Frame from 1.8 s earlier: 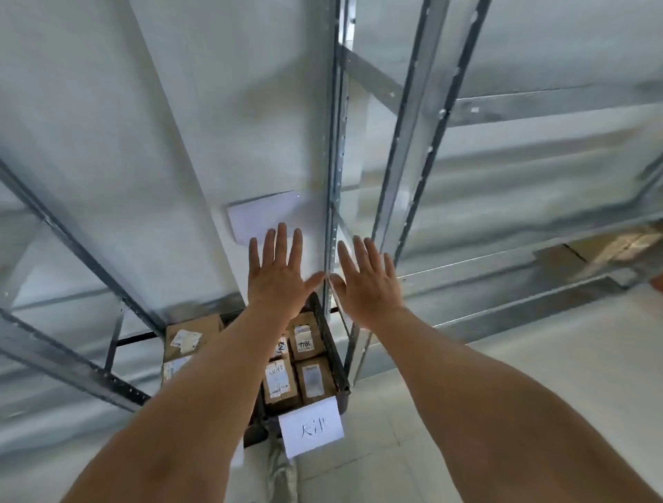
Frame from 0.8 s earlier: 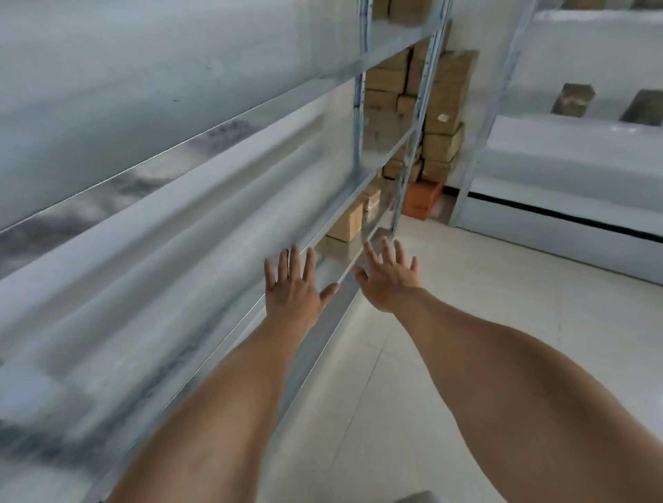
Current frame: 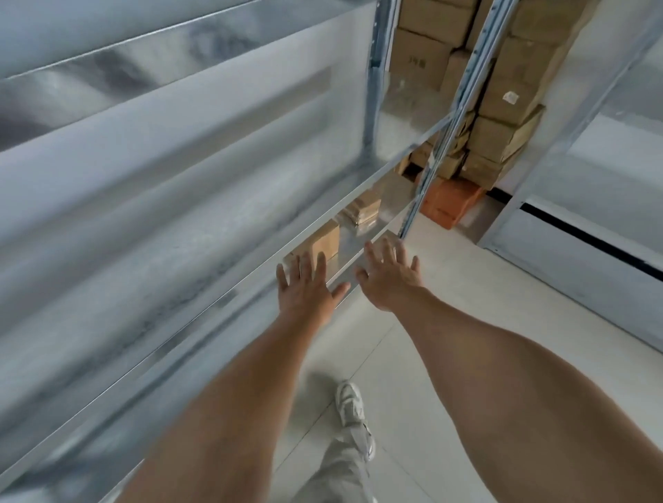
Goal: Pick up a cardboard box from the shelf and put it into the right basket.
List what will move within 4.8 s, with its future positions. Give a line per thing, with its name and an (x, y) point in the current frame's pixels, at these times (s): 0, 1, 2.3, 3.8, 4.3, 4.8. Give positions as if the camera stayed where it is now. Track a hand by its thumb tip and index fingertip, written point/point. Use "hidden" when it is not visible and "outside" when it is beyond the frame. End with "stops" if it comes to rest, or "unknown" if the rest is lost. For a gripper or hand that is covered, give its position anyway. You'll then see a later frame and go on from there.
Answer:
tall cardboard box with blue-and-white label: (319, 244) (319, 244) (301, 224) (302, 226) (299, 223) (307, 222)
left hand: (345, 279)/(319, 250) (315, 234)/(292, 251) (320, 260)/(307, 253) (309, 259)/(298, 254) (304, 261)/(297, 256) (324, 259)/(302, 252)
right hand: (357, 263)/(368, 236) (339, 220)/(345, 217) (331, 234)/(320, 241) (332, 235)/(325, 232) (333, 232)/(329, 226) (330, 245)/(333, 237)

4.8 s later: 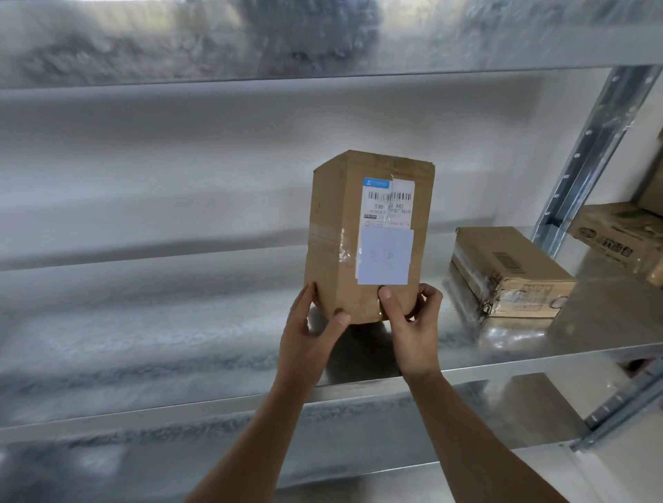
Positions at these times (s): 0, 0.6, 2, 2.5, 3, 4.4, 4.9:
tall cardboard box with blue-and-white label: (368, 236) (360, 231) (366, 268) hidden hidden hidden hidden
left hand: (348, 314)/(322, 281) (332, 305)/(328, 282) (305, 322)/(311, 305) unknown
right hand: (383, 294)/(404, 287) (384, 287)/(393, 271) (419, 327)/(420, 311) unknown

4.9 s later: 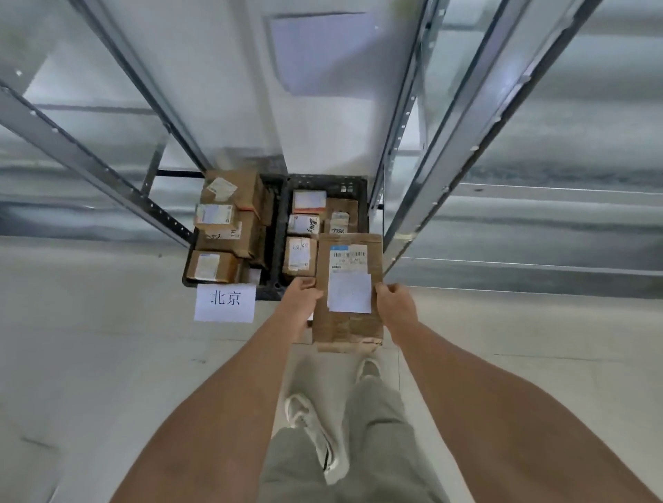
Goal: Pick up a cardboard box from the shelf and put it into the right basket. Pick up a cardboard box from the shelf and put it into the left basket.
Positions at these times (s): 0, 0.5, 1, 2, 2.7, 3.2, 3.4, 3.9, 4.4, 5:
tall cardboard box with blue-and-white label: (348, 291) (337, 250) (340, 251) (341, 216) (340, 212) (340, 212) (340, 212) (340, 212) (340, 212) hidden
left hand: (321, 293)/(319, 284) (319, 248)/(317, 241) (326, 246)/(326, 241) (327, 216)/(327, 209) (336, 217)/(335, 204) (339, 222)/(336, 207) (336, 213)/(330, 194) (315, 144)/(299, 104) outside unknown
right hand: (381, 286)/(378, 292) (354, 248)/(355, 250) (356, 245)/(360, 244) (350, 211)/(354, 203) (346, 215)/(351, 203) (345, 217)/(352, 206) (344, 211)/(352, 198) (335, 145)/(353, 119) outside unknown

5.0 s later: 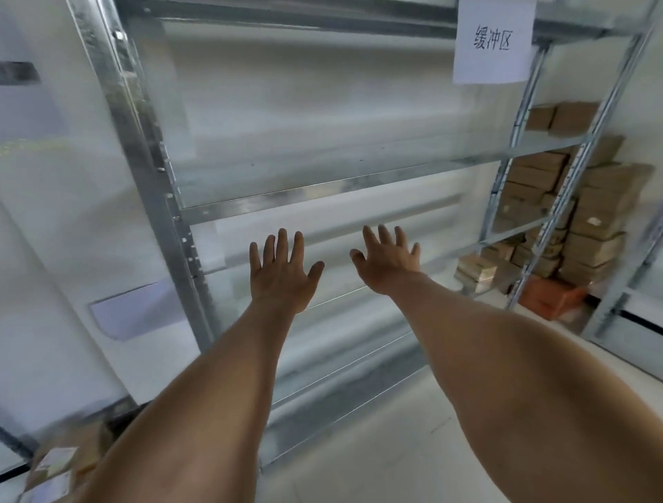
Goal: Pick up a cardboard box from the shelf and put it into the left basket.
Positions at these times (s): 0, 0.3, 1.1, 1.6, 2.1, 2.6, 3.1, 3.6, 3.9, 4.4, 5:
left hand: (319, 258)/(297, 228) (390, 245)/(371, 222) (506, 233)/(490, 221) (550, 225)/(531, 217) (556, 223)/(536, 220) (543, 237)/(525, 236) (501, 262)/(486, 262) (481, 266)/(476, 275) (486, 264)/(477, 264) (487, 266)/(475, 265) (482, 268)/(476, 268)
right hand: (355, 247)/(367, 224) (420, 235)/(430, 217) (526, 233)/(529, 227) (568, 222)/(567, 217) (566, 218)/(564, 216) (553, 234)/(545, 232) (508, 258)/(503, 256) (491, 263)/(486, 273) (491, 262)/(482, 263) stops

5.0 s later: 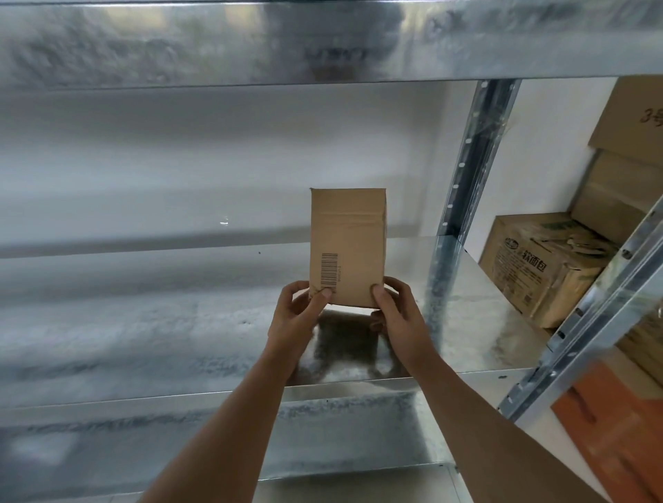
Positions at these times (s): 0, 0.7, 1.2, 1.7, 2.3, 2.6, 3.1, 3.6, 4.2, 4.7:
small cardboard box with printed barcode and white label: (348, 247) (359, 245) (352, 247) (359, 245) (359, 251) (358, 251) (358, 251) (355, 253) (303, 271) hidden
left hand: (327, 291)/(317, 286) (340, 291)/(331, 276) (331, 295)/(324, 280) (337, 295)/(336, 282) (332, 292)/(328, 278) (326, 294)/(324, 277) (322, 297)/(323, 279) (326, 287)/(327, 274) outside/(103, 331) unknown
right hand: (376, 286)/(377, 279) (374, 297)/(375, 286) (376, 295)/(372, 281) (369, 284)/(396, 268) (370, 295)/(388, 285) (369, 294)/(382, 277) (368, 296)/(381, 280) (367, 284)/(373, 264) (264, 489)/(364, 375) unknown

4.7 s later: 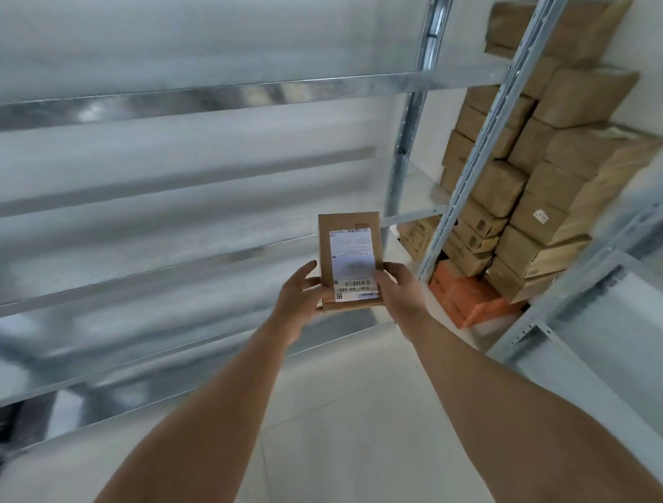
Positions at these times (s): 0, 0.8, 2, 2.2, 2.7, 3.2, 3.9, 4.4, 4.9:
small cardboard box with printed barcode and white label: (350, 260) (97, 429) outside outside outside outside outside outside outside
left hand: (333, 295)/(321, 266) (44, 457)/(62, 444) outside outside outside outside outside outside outside
right hand: (376, 273)/(375, 265) (133, 415)/(124, 417) outside outside outside outside outside outside outside

